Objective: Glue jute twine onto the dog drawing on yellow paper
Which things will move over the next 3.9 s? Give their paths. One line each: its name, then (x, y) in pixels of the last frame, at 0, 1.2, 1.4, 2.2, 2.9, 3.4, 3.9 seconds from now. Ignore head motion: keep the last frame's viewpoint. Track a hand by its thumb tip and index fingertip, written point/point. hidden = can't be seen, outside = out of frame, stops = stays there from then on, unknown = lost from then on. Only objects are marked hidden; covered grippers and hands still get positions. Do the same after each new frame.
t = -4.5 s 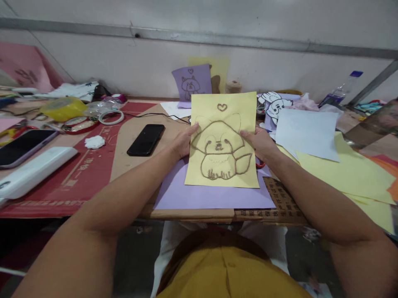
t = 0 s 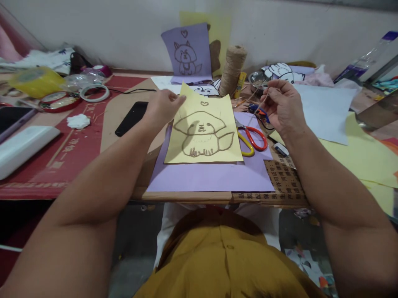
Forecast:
piece of jute twine: (259, 106) (233, 102) (233, 99) (233, 104) (237, 111) (216, 109) (214, 111)
blue hot glue gun: (257, 111) (257, 111) (257, 111) hidden hidden (260, 110) (284, 74)
pale blue-white paper sheet: (323, 113) (323, 113) (323, 113) (323, 113) (323, 113) (323, 113) (350, 105)
left hand: (184, 99)/(178, 103) (225, 58)/(222, 79) (223, 79)/(215, 90) (230, 107)/(228, 108) (236, 117)/(233, 118) (213, 81)/(206, 87) (211, 91)/(208, 96)
right hand: (264, 86)/(270, 87) (236, 109)/(241, 106) (241, 99)/(248, 100) (234, 108)/(237, 104) (241, 102)/(246, 111) (259, 113)/(262, 114) (266, 101)/(272, 96)

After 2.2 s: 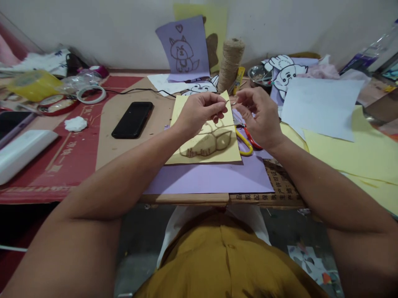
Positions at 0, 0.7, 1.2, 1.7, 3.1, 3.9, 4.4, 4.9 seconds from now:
piece of jute twine: (229, 102) (234, 109) (212, 108) (210, 110) (210, 96) stops
blue hot glue gun: hidden hidden (259, 107) (284, 68) (243, 81) stops
pale blue-white paper sheet: (322, 108) (322, 108) (322, 108) (356, 100) (352, 142) stops
left hand: (227, 106)/(225, 106) (233, 115)/(229, 117) (208, 78)/(201, 85) (206, 89)/(203, 94) (206, 94)/(206, 102) stops
right hand: (230, 107)/(234, 102) (238, 100)/(244, 108) (259, 109)/(262, 111) (265, 97)/(272, 91) (238, 103)/(246, 93) stops

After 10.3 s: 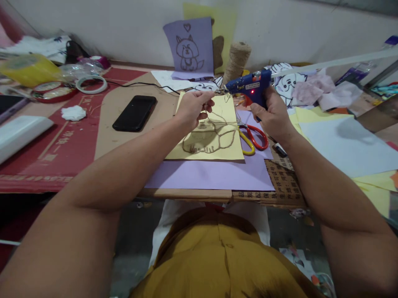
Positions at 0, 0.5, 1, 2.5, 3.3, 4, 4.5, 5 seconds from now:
piece of jute twine: (217, 94) (218, 94) (217, 94) (236, 108) (245, 113) (242, 110) (242, 108) (233, 110)
left hand: (213, 94)/(211, 100) (214, 93)/(214, 98) (213, 93)/(212, 99) (237, 109)/(231, 115) (248, 116)/(240, 123) (246, 116)/(239, 121) (248, 118)/(238, 121) (240, 102)/(229, 106)

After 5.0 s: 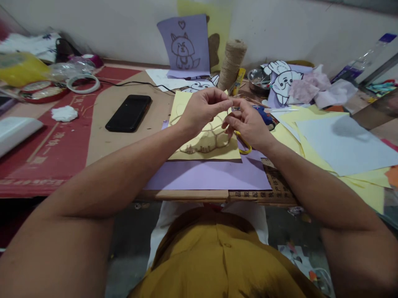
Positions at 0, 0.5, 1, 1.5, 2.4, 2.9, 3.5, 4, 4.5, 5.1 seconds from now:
yellow paper with dog drawing: (203, 128) (203, 128) (203, 128) (201, 126) (190, 116) (191, 112) (187, 109) (187, 107) (189, 112) (186, 111)
piece of jute twine: (229, 109) (218, 108) (205, 106) (214, 108) (224, 107) hidden hidden hidden hidden hidden
blue hot glue gun: (262, 114) (262, 114) (262, 114) (262, 114) (262, 114) (262, 114) (262, 114) (262, 114) (254, 108) (248, 103)
scissors with red and yellow handles: (243, 141) (243, 141) (243, 141) (243, 141) (243, 141) (243, 141) (237, 130) (244, 123) (239, 134) (239, 134)
left hand: (236, 101)/(225, 105) (206, 107)/(203, 111) (196, 130)/(198, 133) (204, 146)/(205, 136) (193, 148)/(198, 150) (160, 122)/(166, 122) (181, 134)/(185, 137) (174, 134)/(178, 134) (182, 140)/(186, 142) (183, 141)/(186, 143)
right hand: (220, 114)/(222, 109) (236, 101)/(232, 103) (214, 104)/(210, 108) (220, 109)/(220, 113) (230, 108)/(226, 113) (226, 125)/(215, 115) (237, 139)/(241, 128) (240, 129)/(242, 122) (257, 115)/(265, 114) (253, 113)/(255, 107)

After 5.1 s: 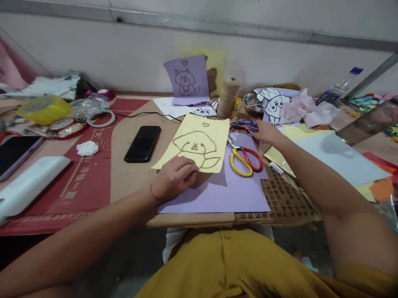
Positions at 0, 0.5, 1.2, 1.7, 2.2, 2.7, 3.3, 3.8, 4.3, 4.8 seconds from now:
piece of jute twine: hidden hidden hidden hidden hidden (238, 138) (205, 139) (198, 144) stops
scissors with red and yellow handles: (240, 155) (240, 155) (240, 155) (243, 151) (260, 139) stops
left hand: (195, 170)/(197, 172) (198, 170)/(200, 173) (208, 184)/(205, 185) (227, 183)/(225, 173) (227, 181)/(224, 172) (224, 178)/(221, 173) (211, 164)/(209, 168) (194, 148)/(195, 150) (194, 151)/(197, 150) (193, 152)/(198, 149)
right hand: (251, 134)/(253, 128) (248, 127)/(249, 118) (243, 125)/(246, 129) (243, 154)/(243, 144) (265, 133)/(264, 133) (230, 125)/(218, 127) (203, 134)/(202, 139) (204, 138)/(200, 144) (201, 140)/(202, 146) (201, 142)/(204, 147)

